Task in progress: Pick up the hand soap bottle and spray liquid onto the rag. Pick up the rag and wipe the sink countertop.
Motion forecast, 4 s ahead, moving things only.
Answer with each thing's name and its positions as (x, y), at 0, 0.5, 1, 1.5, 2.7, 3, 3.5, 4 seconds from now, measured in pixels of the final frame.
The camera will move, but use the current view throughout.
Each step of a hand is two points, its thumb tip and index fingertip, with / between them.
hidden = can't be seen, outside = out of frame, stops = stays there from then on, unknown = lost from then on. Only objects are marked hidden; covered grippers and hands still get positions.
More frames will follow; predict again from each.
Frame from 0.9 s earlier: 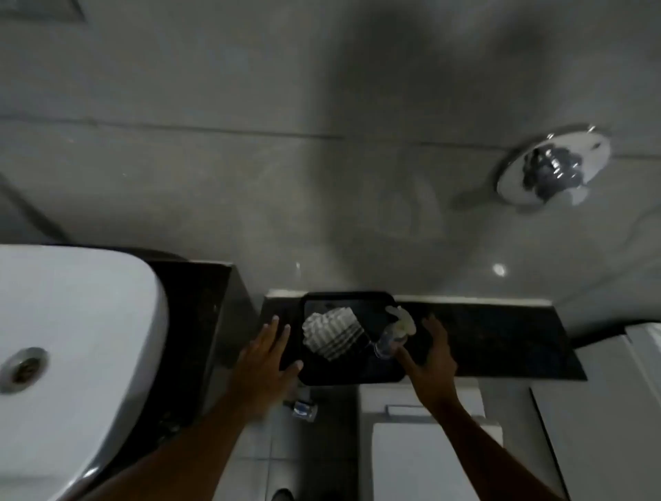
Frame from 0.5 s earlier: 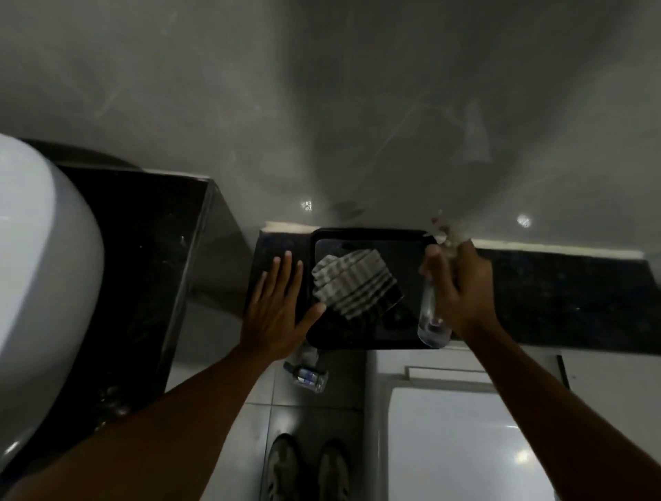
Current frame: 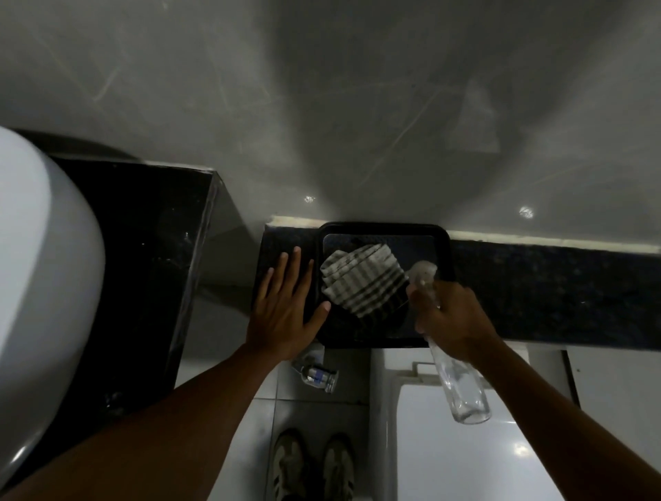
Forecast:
clear spray bottle: (447, 346) (440, 345) (464, 264) (453, 266) stops
checkered rag: (362, 279) (362, 279) (362, 279) (362, 279) (206, 300) (146, 332) outside (161, 291)
left hand: (326, 300)/(308, 261) (324, 301)/(307, 263) (324, 301)/(307, 263) (332, 300)/(303, 254) (134, 439)/(65, 343) outside outside outside
right hand: (412, 287)/(413, 312) (404, 285)/(408, 311) (462, 240)/(460, 231) (451, 312)/(500, 299) (184, 356)/(205, 284) (84, 400)/(118, 318) outside (104, 334)/(132, 279)

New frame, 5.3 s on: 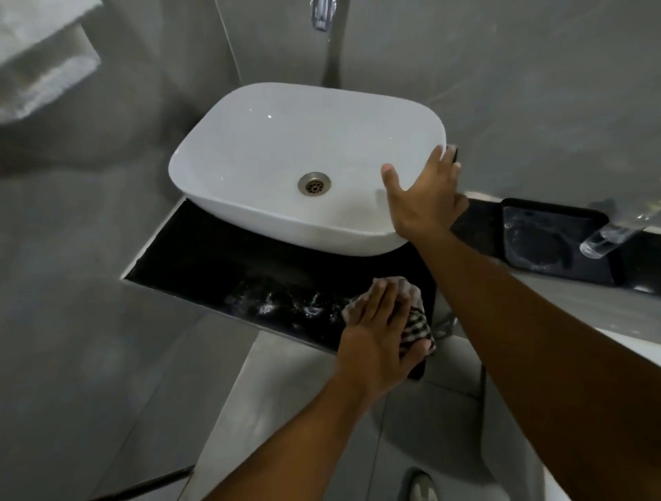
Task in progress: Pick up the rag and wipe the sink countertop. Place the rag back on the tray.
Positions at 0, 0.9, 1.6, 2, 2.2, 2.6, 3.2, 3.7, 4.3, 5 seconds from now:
checkered rag: (390, 313) (353, 306) (154, 268) (358, 288) (382, 293) (225, 274) (312, 307) (399, 336) (455, 268) (535, 227)
left hand: (424, 340)/(404, 296) (386, 329)/(377, 284) (175, 264)/(153, 248) (393, 303)/(373, 269) (412, 311)/(393, 275) (247, 286)/(239, 257) (352, 320)/(326, 284) (406, 368)/(400, 326) (481, 293)/(471, 268) (526, 247)/(532, 223)
right hand: (389, 164)/(440, 146) (391, 162)/(442, 146) (389, 162)/(442, 147) (396, 165)/(444, 149) (395, 162)/(441, 148) (397, 162)/(438, 148) (397, 164)/(437, 149) (411, 363)/(407, 301) (478, 298)/(473, 274) (533, 251)/(533, 224)

